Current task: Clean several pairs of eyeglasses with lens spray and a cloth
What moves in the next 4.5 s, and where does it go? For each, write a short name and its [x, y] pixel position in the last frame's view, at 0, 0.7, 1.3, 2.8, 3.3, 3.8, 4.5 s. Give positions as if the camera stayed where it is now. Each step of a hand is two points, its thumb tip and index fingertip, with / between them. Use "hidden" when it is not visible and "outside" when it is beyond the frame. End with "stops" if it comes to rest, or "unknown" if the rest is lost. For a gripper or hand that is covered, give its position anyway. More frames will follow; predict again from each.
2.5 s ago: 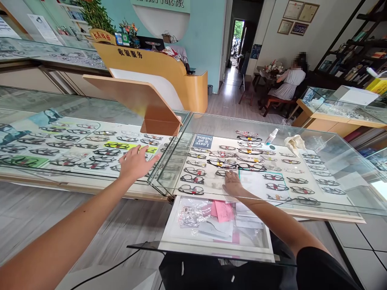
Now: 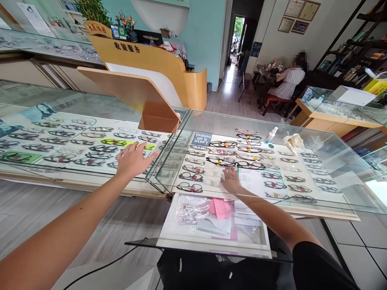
clear-framed eyeglasses: [215, 183] [217, 183] [209, 190] [223, 137] stops
thin pale-framed eyeglasses: [225, 153] [225, 153] [225, 153] [225, 153] [225, 159] [227, 169] [220, 141]
right hand: [221, 179]/[223, 173] [220, 186]/[220, 177] [226, 211]/[215, 188] [220, 207]/[213, 208] [224, 168]/[223, 162] [221, 178]/[220, 169] [209, 159]/[212, 146]

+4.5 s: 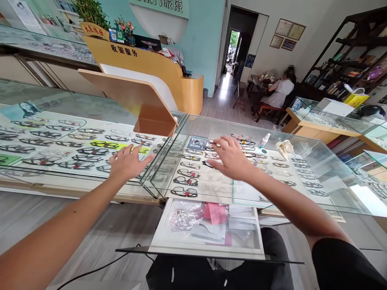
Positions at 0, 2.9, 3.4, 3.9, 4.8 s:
thin pale-framed eyeglasses: [216, 145] [217, 137] stops

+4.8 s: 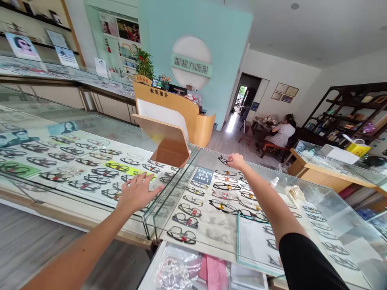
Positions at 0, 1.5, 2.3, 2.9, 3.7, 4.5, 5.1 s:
black round-rimmed eyeglasses: [253, 216] [253, 216] [253, 216] [253, 216] [251, 211] [254, 203] [260, 214]
left hand: [161, 185]/[152, 176] [163, 184]/[153, 175] [178, 183]/[166, 178] [177, 183]/[164, 179] [224, 187]/[225, 183] [258, 214]/[252, 210] [254, 219]/[257, 217]
right hand: [228, 164]/[229, 164] [237, 165]/[237, 166] [271, 220]/[269, 224] [276, 206]/[272, 211] [259, 215]/[257, 216] [262, 213]/[259, 210] [267, 214]/[264, 220]

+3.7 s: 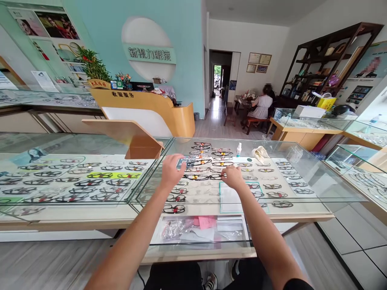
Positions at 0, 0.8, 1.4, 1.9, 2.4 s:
black round-rimmed eyeglasses: [216, 176] [209, 168] [213, 174] [215, 173] [214, 176]
left hand: [183, 162]/[184, 159] [212, 174]/[211, 173] [209, 179]/[213, 176] [205, 170]/[204, 170] [204, 169]/[204, 170]
right hand: [223, 177]/[222, 178] [215, 173]/[214, 172] [214, 171]/[218, 177] [219, 171]/[221, 177] [217, 174]/[216, 179]

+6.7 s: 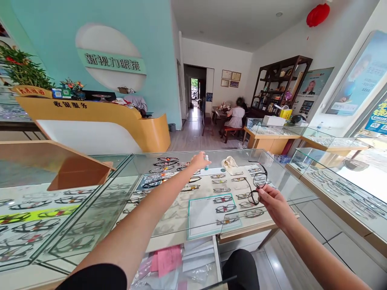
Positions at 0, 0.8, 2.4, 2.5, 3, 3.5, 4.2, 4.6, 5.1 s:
black round-rimmed eyeglasses: [257, 186] [179, 180] [161, 208] [161, 209] [174, 196] [175, 196] [238, 196] [264, 203] [282, 214]
small white spray bottle: [206, 162] [151, 173] [156, 207] [156, 208] [167, 209] [120, 191] [104, 195] [103, 200] [103, 200]
left hand: [211, 163]/[206, 157] [155, 171]/[162, 167] [156, 197]/[156, 212] [157, 197]/[157, 212] [168, 206]/[163, 220] [123, 191]/[121, 192] [143, 185]/[121, 176] [222, 162]/[220, 158] [231, 164]/[228, 163]
right hand: [260, 190]/[258, 192] [177, 179]/[182, 183] [158, 210]/[166, 210] [159, 210]/[167, 210] [175, 196]/[180, 197] [175, 196]/[181, 197] [239, 196]/[241, 200] [266, 204]/[265, 205] [284, 215]/[282, 215]

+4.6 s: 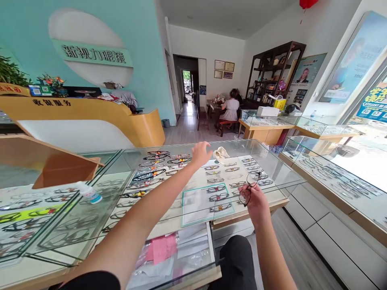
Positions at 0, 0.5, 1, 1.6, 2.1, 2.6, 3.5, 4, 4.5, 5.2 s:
black round-rimmed eyeglasses: [249, 187] [267, 197] [232, 196] [172, 180] [179, 174] [168, 177] [153, 194] [155, 197] [152, 199] [156, 190]
beige cleaning cloth: [221, 154] [222, 153] [182, 183] [134, 195] [149, 181] [149, 184] [149, 189] [146, 199] [148, 193] [166, 183]
left hand: [211, 152]/[210, 148] [222, 154]/[219, 153] [184, 176]/[188, 176] [137, 187]/[123, 199] [144, 178]/[148, 171] unknown
right hand: [251, 188]/[250, 189] [269, 198]/[267, 198] [234, 197]/[234, 197] [172, 182]/[178, 184] [175, 177]/[179, 179] [165, 185]/[170, 187] [149, 193]/[156, 195] [148, 197]/[155, 199] [145, 199]/[153, 201] [149, 197]/[161, 189]

